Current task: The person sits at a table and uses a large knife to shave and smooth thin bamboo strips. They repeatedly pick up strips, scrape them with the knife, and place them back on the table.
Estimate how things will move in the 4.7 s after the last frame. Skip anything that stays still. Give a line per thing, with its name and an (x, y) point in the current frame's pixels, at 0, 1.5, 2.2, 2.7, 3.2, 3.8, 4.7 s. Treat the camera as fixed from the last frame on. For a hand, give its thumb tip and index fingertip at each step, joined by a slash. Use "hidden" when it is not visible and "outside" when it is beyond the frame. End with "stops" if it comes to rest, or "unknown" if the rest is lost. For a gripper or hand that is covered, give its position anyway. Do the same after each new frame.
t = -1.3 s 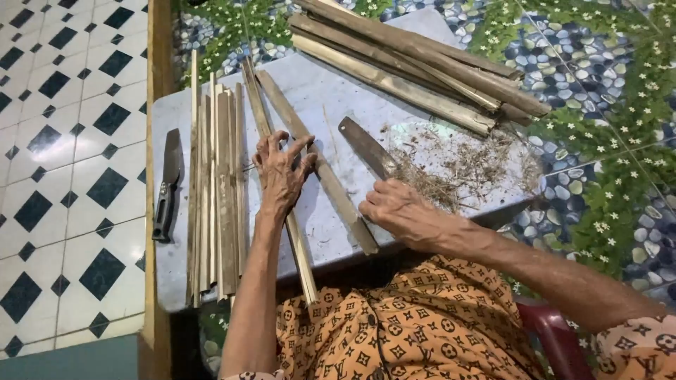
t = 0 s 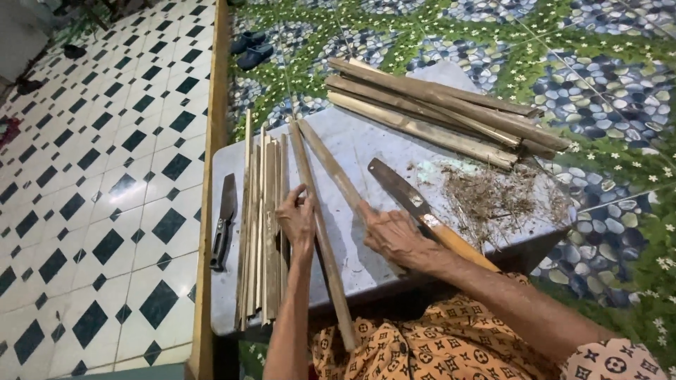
large knife with wooden handle: (427, 214) (427, 214) (427, 214) (427, 214) (427, 212) (442, 259) (434, 246)
flat bamboo strip with node: (350, 193) (333, 208) stops
right hand: (360, 237)/(375, 238) (343, 260)/(356, 250) (458, 199)/(458, 189) (446, 184)/(447, 176) (443, 243)/(427, 207) (462, 281)/(447, 259) (459, 279)/(441, 243)

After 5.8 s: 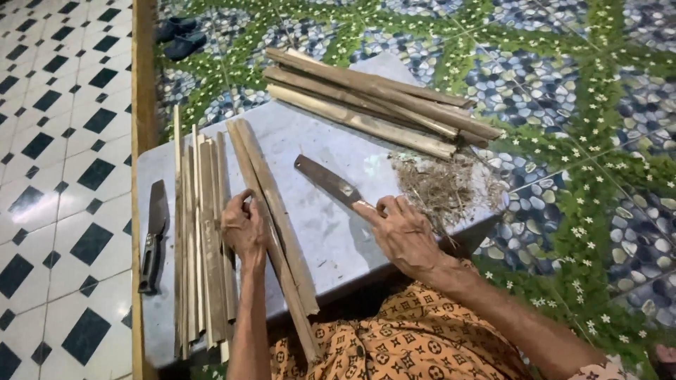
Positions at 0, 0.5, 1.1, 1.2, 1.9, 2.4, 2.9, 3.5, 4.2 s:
large knife with wooden handle: (361, 205) (359, 207) (362, 190) (380, 181) (393, 208) (400, 217) (421, 199) (422, 261) (428, 268)
long bamboo strip: (270, 241) (268, 242) (244, 220) (254, 216) (246, 258) (238, 250) stops
flat bamboo strip with node: (279, 214) (279, 214) (279, 214) (279, 214) (279, 214) (277, 219) (329, 291) (280, 345) (313, 341)
left hand: (251, 200)/(249, 192) (251, 202)/(248, 193) (245, 202)/(243, 194) (251, 224)/(256, 211) (251, 222)/(246, 209) (287, 214)/(271, 200) (268, 358)/(285, 312) (328, 324)/(320, 281) (371, 307)/(358, 276)
right hand: (379, 227)/(358, 205) (371, 232)/(358, 206) (379, 217)/(369, 190) (381, 212)/(378, 190) (392, 223)/(393, 218) (397, 233)/(390, 212) (408, 214)/(395, 220) (425, 274)/(403, 271) (410, 279)/(409, 273)

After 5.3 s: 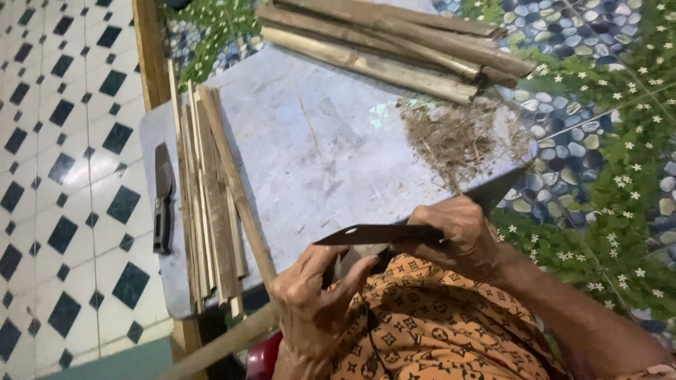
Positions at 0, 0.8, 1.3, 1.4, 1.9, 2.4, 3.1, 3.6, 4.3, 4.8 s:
large knife with wooden handle: (423, 234) (425, 186) (409, 189) (402, 196) (380, 176) (376, 166) (373, 174) (373, 174) (373, 174) (378, 160)
flat bamboo strip with node: (290, 306) (244, 260) (179, 277) (164, 281) (82, 303) (191, 255) (231, 244) (234, 243) (246, 197) (211, 189)
left hand: (371, 255)/(347, 249) (309, 207)/(296, 205) unknown
right hand: (405, 239)/(408, 238) (414, 187)/(411, 192) (399, 191)/(389, 169) (395, 198)/(397, 167) (366, 191)/(362, 154) (369, 175)/(354, 151) (373, 272)/(352, 263) (383, 254)/(370, 234) (346, 253)/(330, 242) (368, 170)/(358, 157)

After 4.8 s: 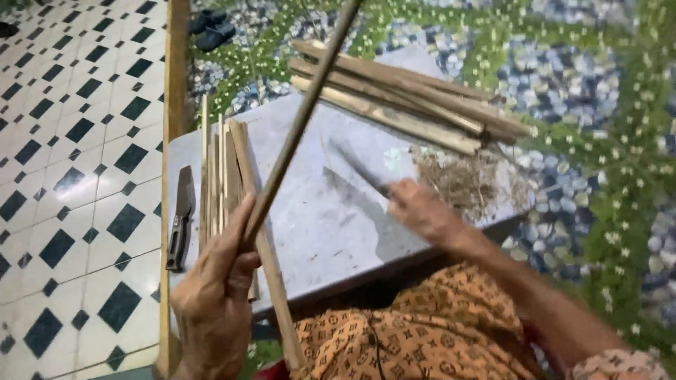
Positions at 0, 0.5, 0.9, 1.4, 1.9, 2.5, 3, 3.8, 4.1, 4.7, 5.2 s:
large knife with wooden handle: (396, 196) (447, 159) (425, 164) (385, 193) (386, 191) (389, 194) (393, 198) stops
flat bamboo strip with node: (264, 206) (277, 269) (266, 266) (213, 216) (241, 232) (222, 234) (235, 236) (258, 228) (278, 215) (277, 217) (320, 279)
left hand: (248, 253)/(240, 208) (271, 290)/(263, 256) (263, 275)/(268, 248) (181, 201)/(188, 178) (205, 221)/(197, 209) (194, 228)/(180, 218) (199, 233)/(188, 226) (218, 228)/(207, 220) (219, 213)/(222, 201) (206, 218)/(213, 211) (352, 284)/(332, 237)
right hand: (387, 204)/(377, 192) (438, 151)/(436, 152) (419, 158)/(409, 144) (368, 202)/(357, 181) (365, 198)/(367, 179) (368, 203)/(366, 180) (366, 246)/(354, 209) (391, 233)/(389, 216) (418, 229)/(412, 212) (442, 226)/(440, 202) (435, 211)/(427, 207)

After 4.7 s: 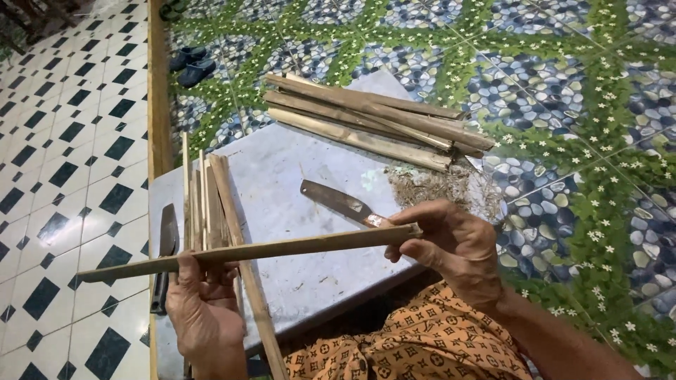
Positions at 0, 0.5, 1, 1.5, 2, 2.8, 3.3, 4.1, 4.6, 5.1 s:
flat bamboo strip with node: (250, 251) (295, 310) (300, 314) (314, 312) (316, 308) (302, 321) (295, 309) (261, 248) (300, 328) (236, 308)
left hand: (183, 257)/(191, 249) (328, 312)/(305, 267) (323, 301)/(326, 279) (332, 302)/(330, 277) (334, 301)/(330, 274) (306, 325)/(312, 305) (288, 326)/(281, 299) (262, 305)/(250, 284) (315, 344)/(306, 318) (237, 321)/(234, 314)
right hand: (405, 248)/(401, 225) (401, 232)/(393, 229) (393, 237)/(393, 225) (395, 230)/(400, 227) (402, 226)/(402, 223) (383, 224)/(377, 229) (404, 209)/(398, 213) (369, 262)/(368, 263) (363, 301)/(361, 297) (375, 215)/(372, 206)

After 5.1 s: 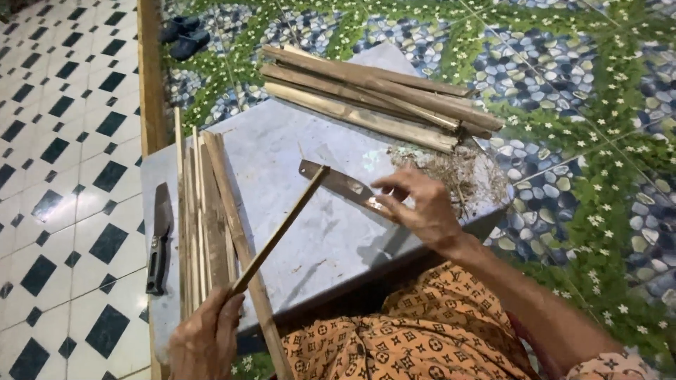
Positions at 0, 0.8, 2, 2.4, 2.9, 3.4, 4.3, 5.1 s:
large knife with wooden handle: (372, 202) (372, 202) (372, 202) (372, 202) (397, 184) (353, 281) (401, 221) (346, 303)
flat bamboo strip with node: (235, 290) (245, 288) (254, 289) (253, 288) (259, 292) (273, 290) (264, 298) (268, 306)
left hand: (236, 304)/(233, 296) (248, 296)/(252, 293) (260, 290)/(262, 290) (258, 298)/(252, 284) (257, 301)/(262, 285) (276, 296)/(274, 286) (264, 309)/(263, 287) (275, 311)/(266, 290)
right hand: (379, 197)/(376, 188) (447, 149)/(448, 150) (392, 293)/(388, 293) (376, 215)/(371, 202) (386, 203)/(383, 169) (347, 279)/(327, 266) (394, 217)/(372, 197) (339, 299)/(319, 299)

